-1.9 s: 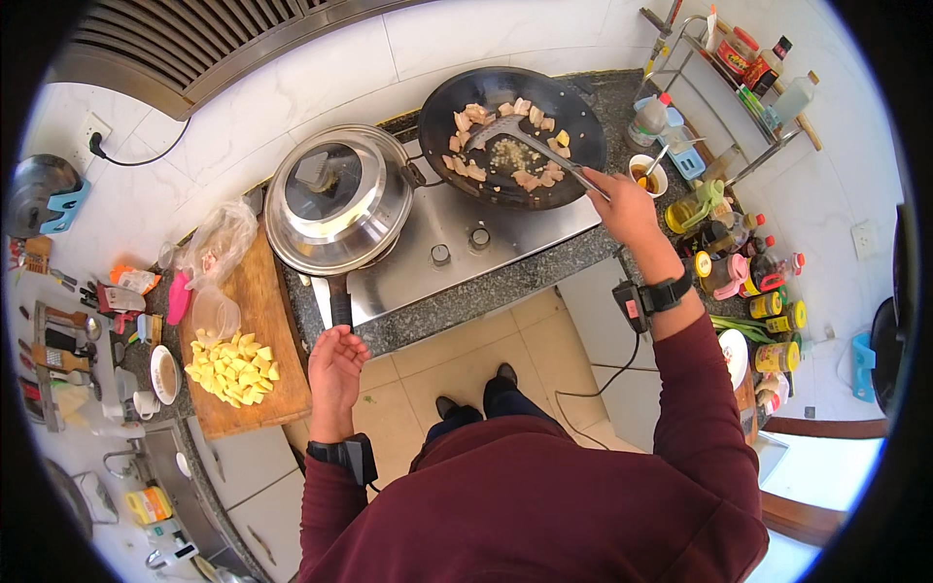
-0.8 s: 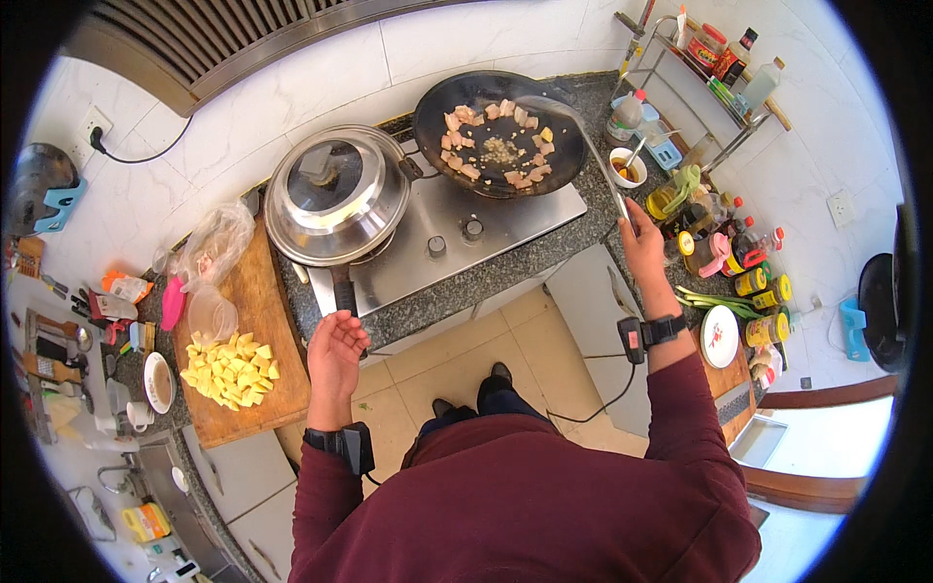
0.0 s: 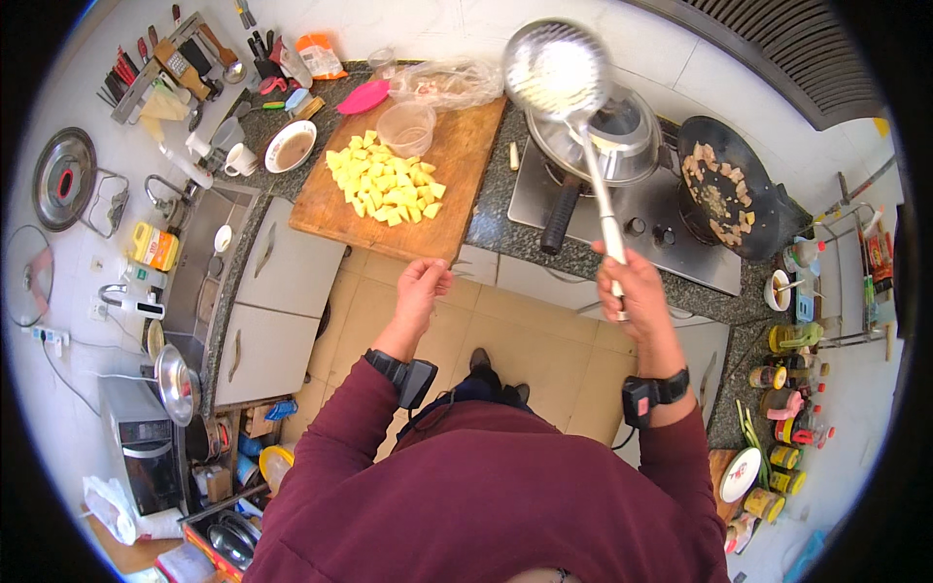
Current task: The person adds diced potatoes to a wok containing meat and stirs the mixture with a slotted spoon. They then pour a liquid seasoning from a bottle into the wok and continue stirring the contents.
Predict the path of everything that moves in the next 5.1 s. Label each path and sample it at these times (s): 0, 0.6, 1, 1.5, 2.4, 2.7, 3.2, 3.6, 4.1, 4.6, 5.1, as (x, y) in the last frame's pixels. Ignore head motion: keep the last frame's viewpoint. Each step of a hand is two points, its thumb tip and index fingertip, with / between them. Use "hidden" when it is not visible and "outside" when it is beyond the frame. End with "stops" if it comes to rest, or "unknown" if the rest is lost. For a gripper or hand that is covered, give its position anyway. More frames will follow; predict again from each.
metal slotted spoon: (576, 124) (478, 145) (483, 143) (469, 133) stops
cleaver with dark handle: hidden hidden hidden hidden (700, 535) (700, 535) (696, 538) (715, 532) (506, 278) (445, 219) (414, 206)
left hand: (441, 261)/(445, 264) (353, 226)/(356, 231) (371, 191)/(373, 196) (406, 239)/(402, 200) (422, 203)/(421, 174) (473, 211)/(479, 193) (528, 247)/(528, 235) (472, 241)/(471, 236) (378, 232)/(371, 222) (429, 224)/(422, 182) (441, 216)/(445, 184)
right hand: (610, 260)/(597, 249) (482, 219)/(478, 225) (481, 217)/(476, 227) (466, 200)/(485, 199) (480, 225)/(493, 216) (669, 460)/(670, 456) (664, 535)/(656, 542) (677, 532)/(675, 535) (517, 381)/(524, 376) (444, 295)/(449, 300) (414, 275)/(421, 278)

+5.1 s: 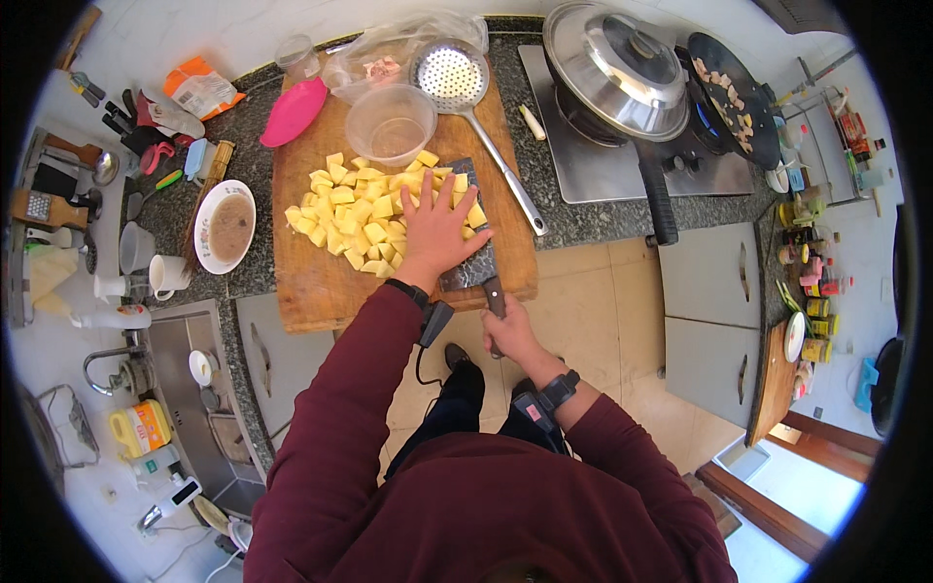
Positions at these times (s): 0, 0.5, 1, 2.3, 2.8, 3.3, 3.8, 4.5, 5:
cleaver with dark handle: (469, 240) (491, 239) (701, 208) (799, 133) (524, 208) (475, 242) (430, 259) (490, 244) (748, 177)
diced potatoes: (382, 211) (402, 202) (582, 106) (362, 206) (362, 206) (362, 206) (370, 204) (400, 172) (557, 73)
left hand: (488, 231)/(473, 188) (501, 212)/(494, 175) (651, 159)/(649, 117) (462, 91)/(475, 87) (416, 277)/(372, 230) (421, 237)/(382, 189) (438, 235)/(422, 198) (464, 195)/(453, 160) (677, 121)/(679, 86)
right hand: (482, 312)/(491, 311) (503, 308)/(508, 305) (638, 271)/(638, 265) (783, 177)/(778, 183) (571, 287)/(572, 291) (512, 315)/(516, 319) (457, 310)/(463, 312) (508, 297)/(511, 297) (688, 231)/(684, 235)

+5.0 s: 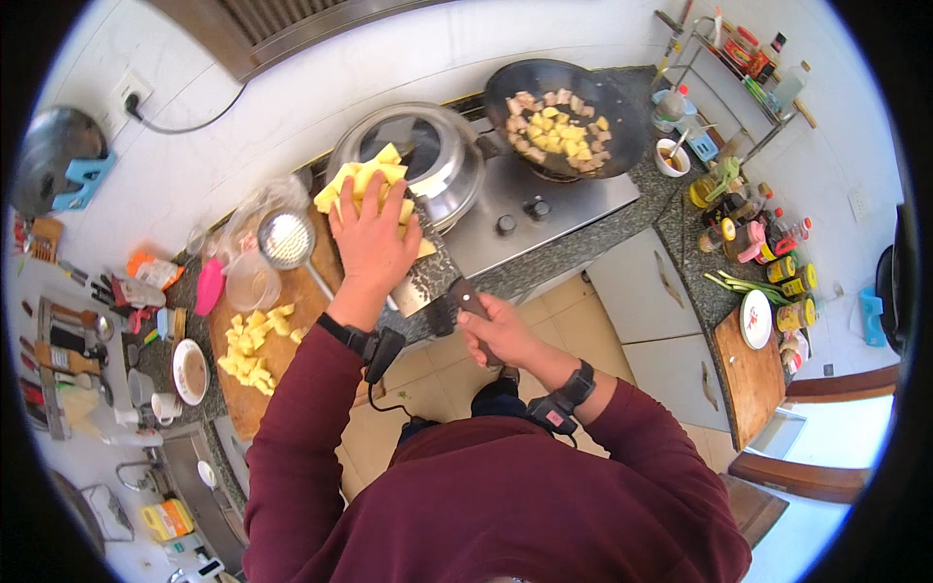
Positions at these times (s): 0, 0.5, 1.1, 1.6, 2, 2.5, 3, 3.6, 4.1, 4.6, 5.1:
cleaver with dark handle: (423, 270) (605, 144) (608, 112) (348, 305) (337, 374) (307, 377) (306, 392) (310, 365) (535, 215) (591, 127) (577, 109)
diced potatoes: (370, 192) (559, 113) (261, 346) (261, 346) (261, 346) (263, 345) (277, 341) (287, 304) (521, 136) (554, 132) (554, 132)
left hand: (412, 220)/(401, 185) (584, 112)/(567, 92) (338, 166)/(354, 158) (233, 370)/(221, 363) (254, 367)/(222, 347) (275, 379)/(247, 358) (294, 375)/(269, 358) (301, 340)/(270, 315) (546, 168)/(520, 133) (509, 87)/(514, 92) (334, 180)/(356, 176)
right hand: (460, 316)/(466, 318) (617, 177)/(625, 188) (630, 167)/(628, 177) (419, 368)/(424, 371) (379, 422)/(385, 425) (334, 432)/(343, 436) (324, 430)/(332, 431) (335, 411)/(342, 413) (548, 274)/(554, 285) (614, 170)/(625, 170) (607, 193)/(598, 203)

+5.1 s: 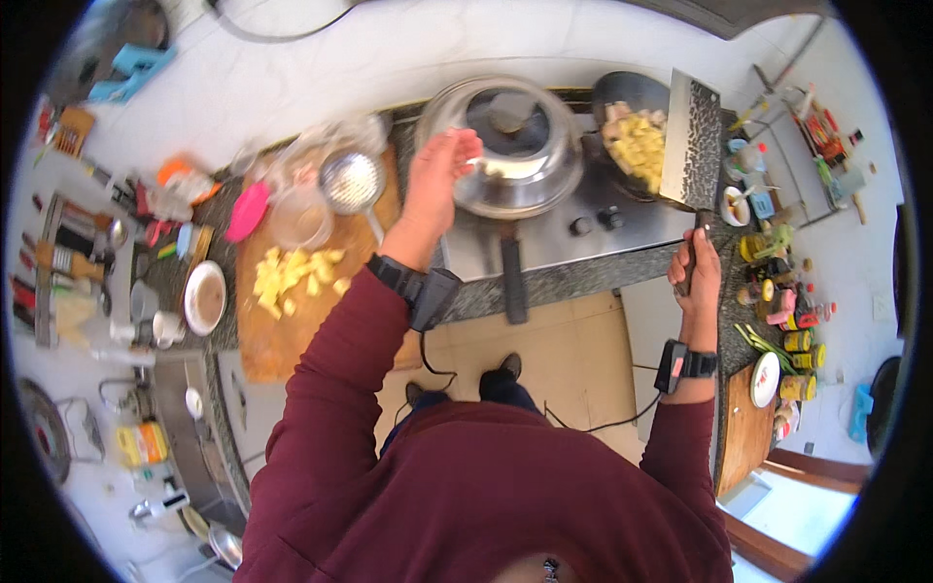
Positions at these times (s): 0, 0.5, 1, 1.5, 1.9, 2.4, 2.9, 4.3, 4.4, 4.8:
cleaver with dark handle: (692, 146) (391, 284) (384, 281) (350, 301) (354, 307) (368, 296) (563, 226) (425, 211) (404, 226) (369, 314)
diced potatoes: (637, 146) (637, 146) (300, 271) (311, 271) (318, 269) (330, 245) (569, 144) (611, 157) (611, 157) (301, 303)
left hand: (444, 134)/(465, 137) (260, 269)/(267, 267) (287, 260)/(271, 245) (337, 274)/(315, 251) (350, 276)/(330, 256) (360, 254)/(338, 230) (563, 164)/(539, 128) (252, 255)/(261, 245) (250, 263)/(257, 254) (282, 291)/(271, 274)
right hand: (697, 231)/(686, 237) (430, 350)/(436, 358) (406, 342)/(412, 351) (369, 349)/(376, 355) (371, 354)/(376, 359) (389, 348)/(397, 356) (577, 279)/(576, 291) (484, 302)/(485, 308) (466, 312)/(468, 318) (397, 375)/(403, 381)

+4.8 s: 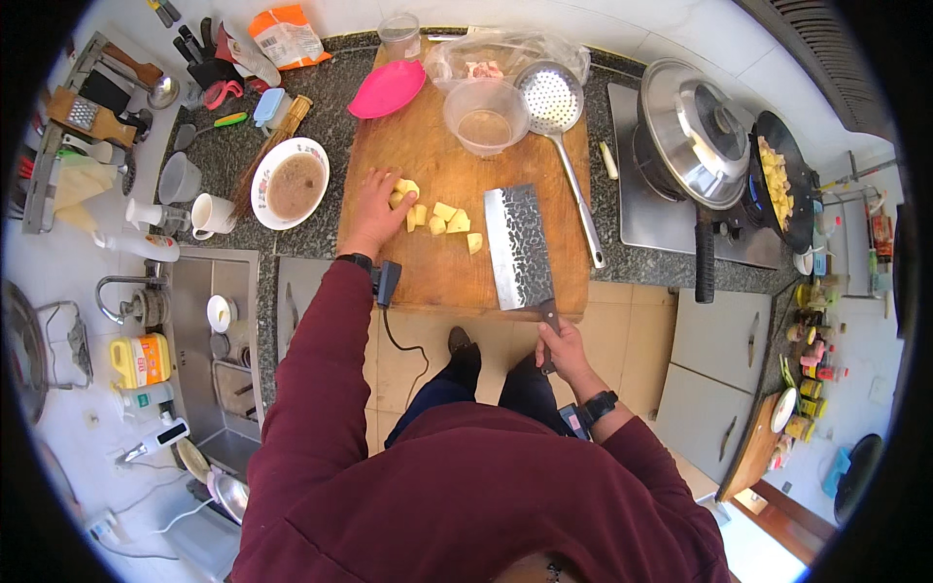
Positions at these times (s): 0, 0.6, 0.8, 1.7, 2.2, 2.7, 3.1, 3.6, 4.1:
cleaver with dark handle: (519, 249) (479, 247) (480, 245) (829, 271) (837, 236) (854, 262) (840, 389) (755, 469) (757, 460)
diced potatoes: (434, 216) (457, 215) (464, 214) (781, 197) (772, 189) stops
left hand: (410, 196)/(396, 171) (472, 219)/(450, 181) (481, 226)/(464, 192) (799, 226)/(792, 192) (797, 200)/(788, 182) (800, 202)/(794, 173) (808, 208)/(803, 219) (777, 270)/(773, 272) (700, 296)/(700, 299)
right hand: (539, 325)/(541, 332) (497, 320)/(500, 325) (494, 317)/(497, 322) (783, 311)/(778, 317) (803, 256)/(800, 265) (818, 304)/(813, 311) (800, 418)/(795, 411) (739, 469)/(733, 466) (741, 433)/(733, 435)

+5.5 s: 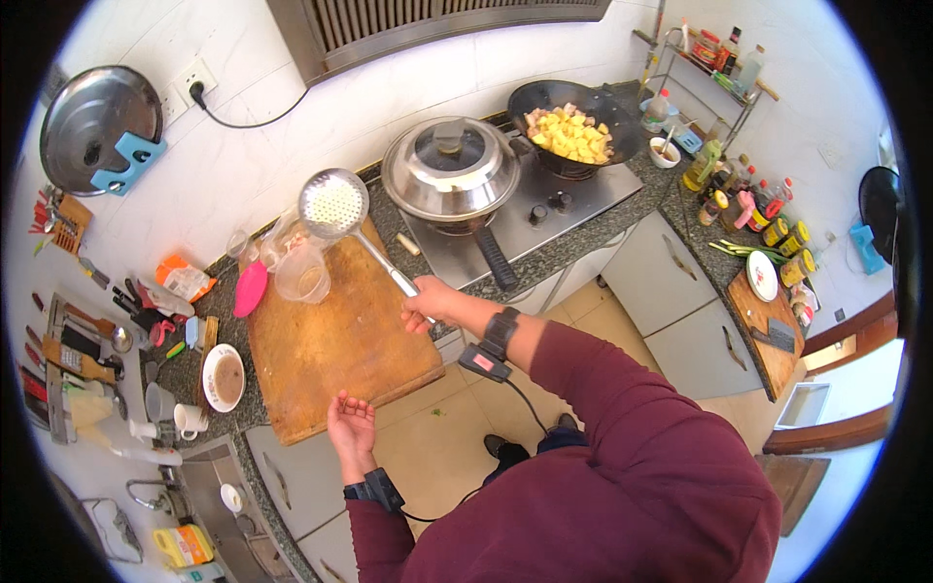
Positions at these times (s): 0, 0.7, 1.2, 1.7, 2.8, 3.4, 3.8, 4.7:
metal slotted spoon: (356, 230) (620, 106) (579, 101) (634, 112) (617, 104) (614, 94) (591, 110) (613, 103)
diced potatoes: (570, 136) (570, 136) (570, 136) (594, 117) (584, 119) (569, 125) (571, 133) (567, 133)
meat pieces: (563, 130) (563, 130) (563, 130) (588, 108) (576, 111) (563, 128) stops
left hand: (333, 398)/(342, 394) (403, 264)/(415, 263) (474, 206)/(484, 206) (490, 178)/(498, 178) (481, 177)/(489, 179) (468, 190)/(477, 191) (464, 187)/(475, 187) (471, 190)/(481, 191)
right hand: (404, 304)/(408, 304) (651, 167)/(647, 148) (621, 127)/(610, 119) (701, 142)/(679, 127) (691, 141)/(672, 124) (653, 145)/(649, 130) (647, 149)/(635, 134) (639, 148)/(638, 137)

